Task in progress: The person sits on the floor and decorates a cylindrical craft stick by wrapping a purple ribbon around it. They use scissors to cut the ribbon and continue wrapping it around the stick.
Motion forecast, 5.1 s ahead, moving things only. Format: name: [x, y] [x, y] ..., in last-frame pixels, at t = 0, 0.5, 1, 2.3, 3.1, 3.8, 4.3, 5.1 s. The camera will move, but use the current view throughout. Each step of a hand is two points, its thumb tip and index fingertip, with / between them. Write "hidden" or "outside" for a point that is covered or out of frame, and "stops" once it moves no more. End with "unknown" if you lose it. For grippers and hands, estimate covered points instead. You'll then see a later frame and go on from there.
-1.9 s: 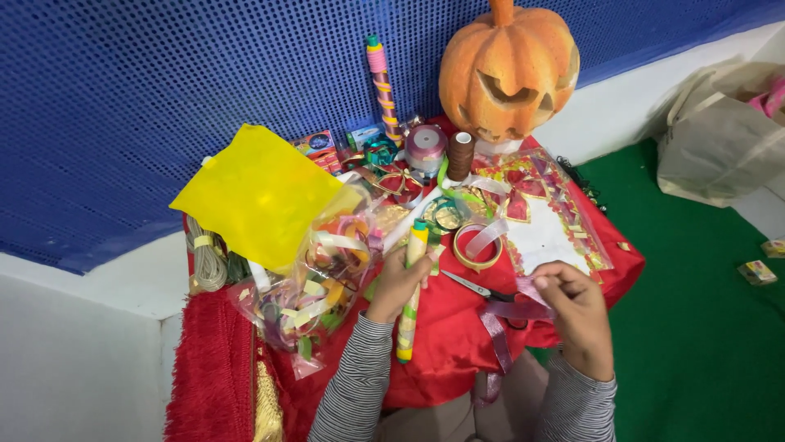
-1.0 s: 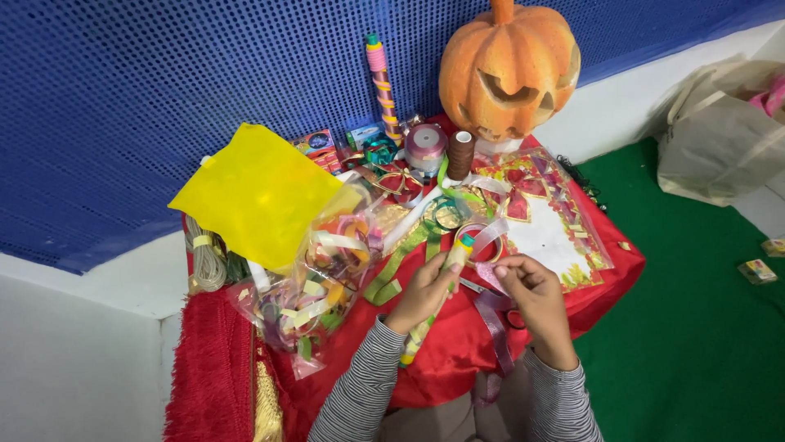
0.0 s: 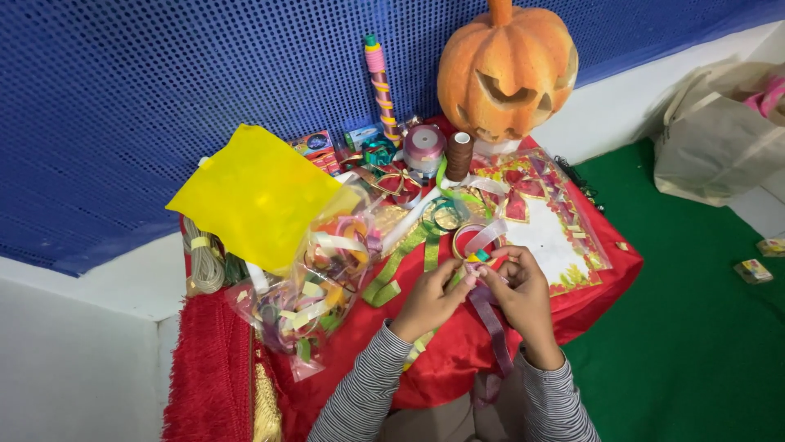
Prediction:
yellow-green craft stick: [442, 311] [442, 311] [440, 311] [438, 317] [437, 320] [437, 319] [381, 346] [388, 380]
black-handled scissors: [490, 295] [490, 295] [490, 295] hidden hidden hidden [478, 294] [510, 302]
left hand: [477, 280]/[474, 267] [470, 279]/[471, 276] [465, 273]/[467, 274] [439, 255]/[458, 278] [470, 286]/[465, 308] [470, 279]/[464, 307] [393, 291]/[400, 318] [411, 347]/[397, 360]
right hand: [483, 271]/[495, 253] [478, 274]/[492, 256] [493, 264]/[498, 246] [473, 283]/[476, 253] [477, 281]/[477, 253] [478, 281]/[477, 253] [501, 307]/[497, 291] [519, 324]/[521, 300]

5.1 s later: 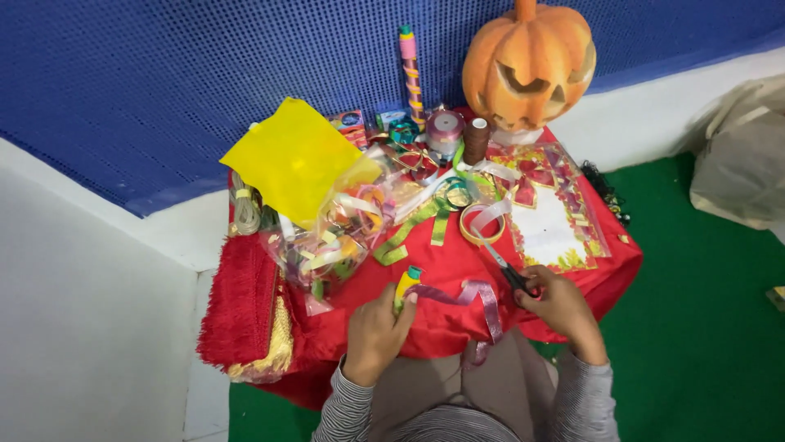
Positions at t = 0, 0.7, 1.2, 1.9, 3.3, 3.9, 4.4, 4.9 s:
yellow-green craft stick: [390, 324] [392, 339] [390, 355] [376, 365] [356, 351] [405, 344] [420, 351] [432, 360]
purple ribbon: [483, 292] [476, 290] [478, 292] [480, 294] [480, 299] [462, 336] [466, 338] [467, 344]
black-handled scissors: [509, 271] [471, 337] [475, 344] [476, 358] [510, 260] [489, 257] stops
left hand: [413, 298]/[400, 309] [414, 310]/[408, 329] [437, 341]/[414, 355] [436, 354]/[415, 365] [400, 324]/[395, 339] [416, 306]/[414, 331] [434, 312]/[438, 327] [439, 316]/[453, 335]
right hand: [517, 296]/[521, 276] [500, 373]/[478, 332] [505, 379]/[479, 343] [508, 392]/[482, 364] [517, 286]/[519, 256] [508, 274]/[503, 255] [478, 285]/[469, 271] [453, 320]/[450, 298]

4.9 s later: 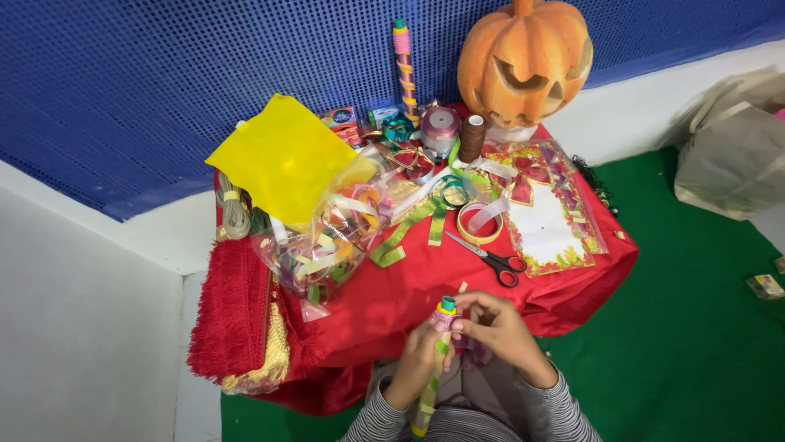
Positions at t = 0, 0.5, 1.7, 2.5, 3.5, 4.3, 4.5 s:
left hand: [441, 322]/[455, 341] [433, 322]/[457, 347] [430, 326]/[456, 348] [435, 325]/[455, 346] [447, 330]/[432, 295] [448, 338]/[430, 331] [448, 338]/[431, 339]
right hand: [454, 325]/[452, 302] [454, 326]/[449, 306] [452, 333]/[446, 312] [453, 329]/[447, 311] [452, 330]/[450, 327] [446, 329]/[441, 326] [446, 330]/[443, 327]

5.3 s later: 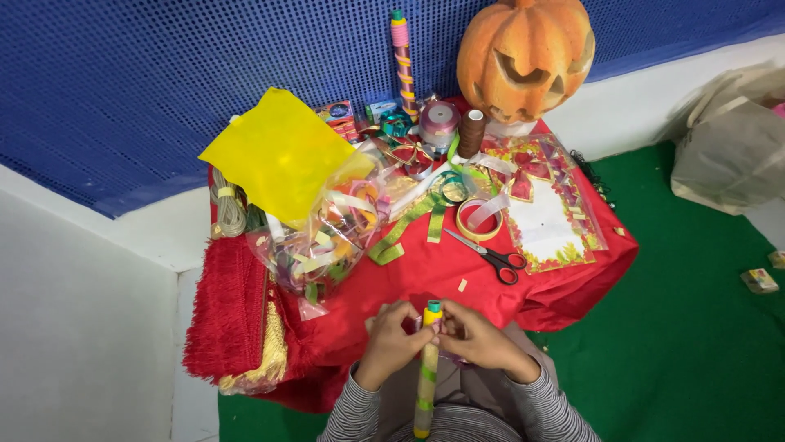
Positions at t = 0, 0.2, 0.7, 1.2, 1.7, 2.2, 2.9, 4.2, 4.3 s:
small piece of beige tape: [462, 285] [462, 285] [462, 285] [464, 285] [462, 284] [465, 286] [430, 315] [423, 312] [423, 312]
right hand: [431, 339]/[441, 331] [428, 338]/[433, 331] [476, 292]/[471, 285] [470, 307]/[464, 291] [466, 293]/[467, 288] [465, 286]/[469, 284] [439, 306]/[434, 313] [427, 310]/[429, 305] [428, 310]/[428, 305]

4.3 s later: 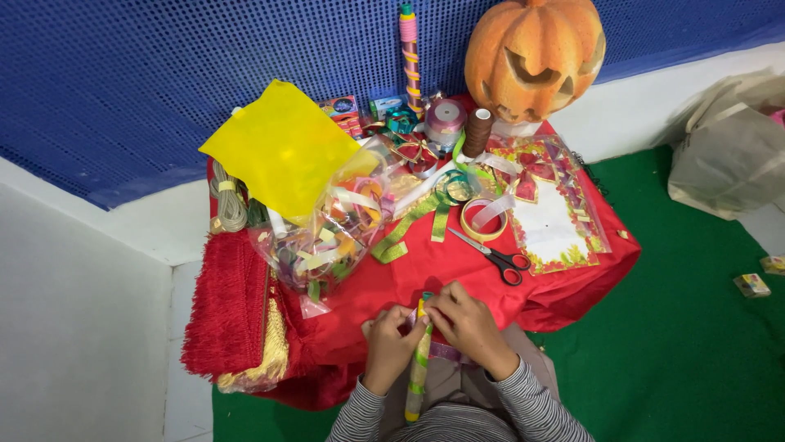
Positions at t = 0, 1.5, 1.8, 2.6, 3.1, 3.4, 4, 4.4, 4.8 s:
purple ribbon: [446, 352] [456, 355] [457, 356] [458, 357] [458, 357] [455, 362] [456, 372] stops
left hand: [426, 319]/[415, 325] [430, 321]/[415, 326] [425, 316]/[412, 332] [415, 318]/[412, 331] [423, 318]/[416, 328] [414, 323]/[404, 331] [430, 331]/[409, 299] [430, 329]/[423, 324] [431, 329]/[422, 322]
right hand: [430, 309]/[430, 304] [430, 317]/[422, 274] [428, 320]/[420, 303] [431, 316]/[420, 302] [432, 316]/[421, 303] [434, 317]/[424, 301] [432, 320]/[424, 301] [432, 322]/[424, 301] [436, 317]/[423, 308]

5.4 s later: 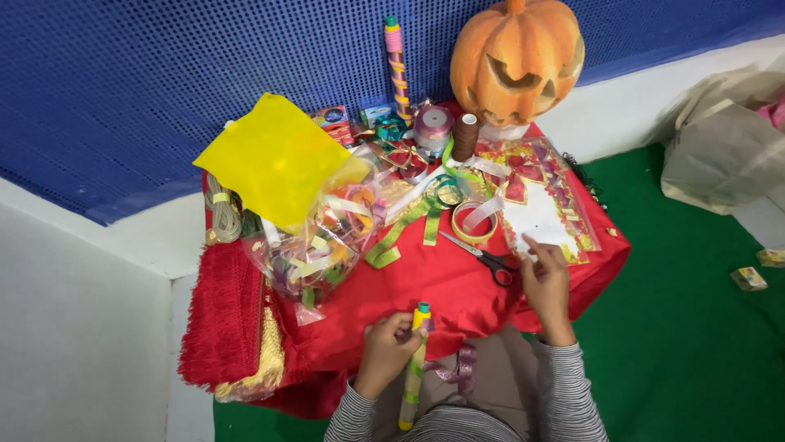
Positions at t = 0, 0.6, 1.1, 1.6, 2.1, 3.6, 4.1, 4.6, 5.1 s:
small piece of beige tape: [611, 232] hidden hidden [572, 223] [436, 316] [422, 324] [421, 323] [420, 327] [419, 330]
right hand: [525, 256]/[525, 235] [584, 213]/[588, 222] [581, 215]/[576, 221] [574, 226]/[574, 225] [446, 315]/[444, 317] [431, 323]/[431, 324] [430, 323]/[431, 323] [428, 326]/[431, 301] [425, 329]/[424, 308]

